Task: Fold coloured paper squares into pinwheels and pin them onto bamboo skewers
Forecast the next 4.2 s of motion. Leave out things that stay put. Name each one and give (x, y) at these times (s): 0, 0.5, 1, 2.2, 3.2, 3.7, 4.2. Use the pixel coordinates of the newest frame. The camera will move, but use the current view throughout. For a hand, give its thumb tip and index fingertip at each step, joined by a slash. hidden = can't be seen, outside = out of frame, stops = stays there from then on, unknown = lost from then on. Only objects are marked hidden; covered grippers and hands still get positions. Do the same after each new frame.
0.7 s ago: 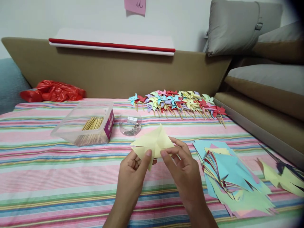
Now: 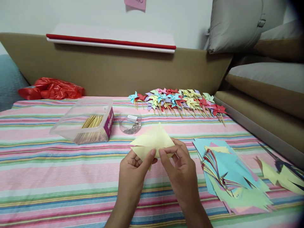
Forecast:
yellow paper square: (154, 143) (152, 144) (159, 156) (163, 147) (164, 146) (152, 145) (146, 143)
left hand: (156, 150)/(152, 145) (155, 150)/(150, 149) (159, 159)/(155, 149) (159, 151)/(165, 150) (164, 155)/(162, 151) (149, 147)/(150, 151) (146, 147)/(146, 150)
right hand: (162, 151)/(162, 154) (167, 149)/(171, 141) (162, 157)/(156, 151) (168, 147)/(162, 139) (167, 147)/(164, 141) (165, 151)/(169, 142) (158, 155)/(153, 154)

